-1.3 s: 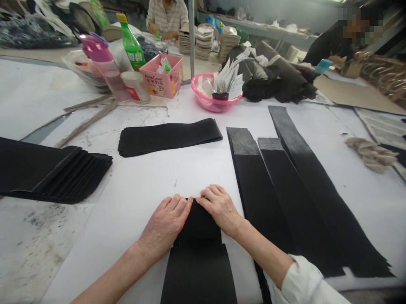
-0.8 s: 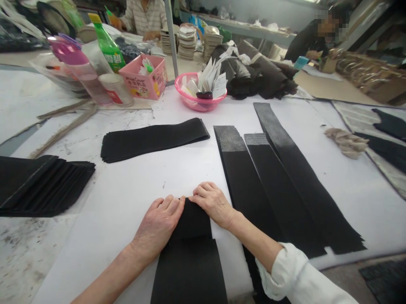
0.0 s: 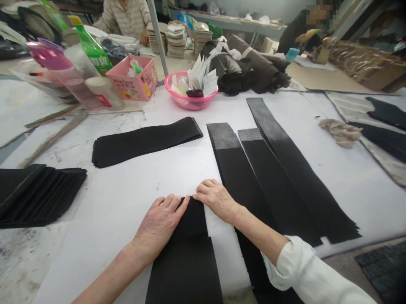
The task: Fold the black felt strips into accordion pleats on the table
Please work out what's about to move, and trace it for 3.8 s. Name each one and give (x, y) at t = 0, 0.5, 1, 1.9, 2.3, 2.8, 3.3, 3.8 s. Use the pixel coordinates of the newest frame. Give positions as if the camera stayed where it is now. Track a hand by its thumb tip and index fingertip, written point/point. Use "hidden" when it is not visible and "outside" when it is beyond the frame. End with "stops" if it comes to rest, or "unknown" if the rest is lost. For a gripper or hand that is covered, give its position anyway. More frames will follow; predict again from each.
left hand: (175, 209)/(188, 197) (180, 209)/(192, 197) (182, 207)/(195, 196) (183, 208)/(194, 196) (175, 210)/(185, 198) (153, 215)/(165, 201) (164, 212)/(173, 200) (163, 213)/(173, 200)
right hand: (196, 200)/(195, 199) (198, 200)/(196, 198) (201, 199)/(200, 198) (204, 203)/(195, 197) (203, 204)/(194, 193) (205, 204)/(195, 193) (195, 206)/(184, 195) (202, 203)/(193, 193)

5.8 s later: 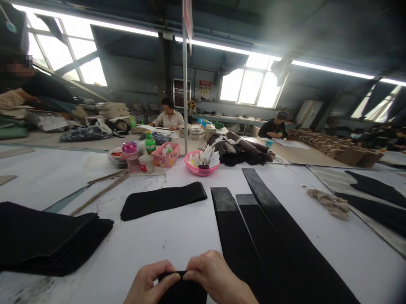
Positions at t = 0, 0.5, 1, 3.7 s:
black felt strip: (183, 291) (195, 249) (189, 284) (161, 197)
black felt strip: (235, 245) (235, 245) (235, 245) (233, 234)
right hand: (186, 277)/(187, 283) (217, 210)/(217, 220) (218, 218)/(213, 219) (232, 288)/(228, 259)

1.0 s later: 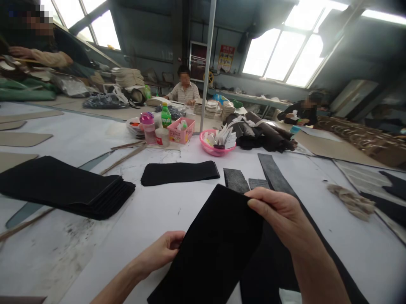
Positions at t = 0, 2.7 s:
black felt strip: (213, 253) (177, 170)
black felt strip: (236, 181) (246, 216)
right hand: (248, 200)/(241, 200) (239, 256)/(238, 234)

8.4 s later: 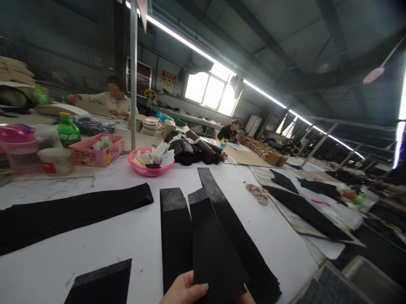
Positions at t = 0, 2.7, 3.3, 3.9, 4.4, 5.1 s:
black felt strip: (214, 253) outside outside outside outside outside

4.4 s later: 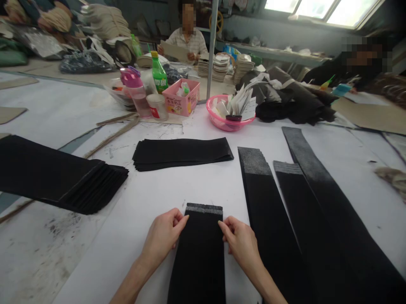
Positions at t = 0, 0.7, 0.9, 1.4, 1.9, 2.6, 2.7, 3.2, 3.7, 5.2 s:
left hand: (189, 215)/(182, 228) (190, 217)/(182, 230) (190, 216)/(182, 229) (189, 215)/(182, 229) (189, 214)/(182, 228) (190, 216)/(182, 230) (190, 216)/(181, 230) (193, 223)/(203, 213) (195, 224)/(208, 213) (192, 211)/(194, 208)
right hand: (222, 220)/(225, 234) (222, 220)/(225, 232) (222, 220)/(224, 232) (222, 220)/(224, 232) (221, 219)/(224, 231) (222, 221)/(224, 232) (222, 221)/(224, 232) (222, 221)/(224, 231) (219, 225)/(214, 215) (203, 209)/(206, 205)

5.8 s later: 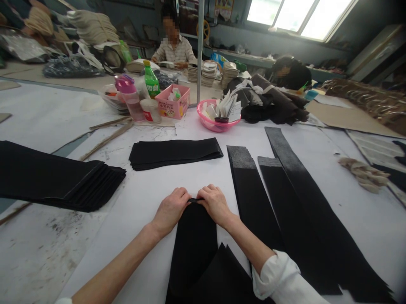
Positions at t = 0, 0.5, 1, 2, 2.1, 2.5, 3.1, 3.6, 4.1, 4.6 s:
left hand: (189, 201)/(190, 201) (189, 203)/(190, 203) (187, 205)/(191, 201) (187, 208)/(193, 199) (187, 208)/(194, 199) (191, 209)/(198, 200) (193, 209)/(203, 200) (197, 210)/(207, 200) (198, 210)/(210, 201) (199, 210)/(211, 201)
right hand: (198, 201)/(200, 200) (199, 203)/(193, 200) (199, 203)/(193, 199) (204, 203)/(200, 201) (205, 204)/(201, 201) (204, 204)/(200, 202) (210, 204)/(206, 202) (214, 204)/(212, 202) stops

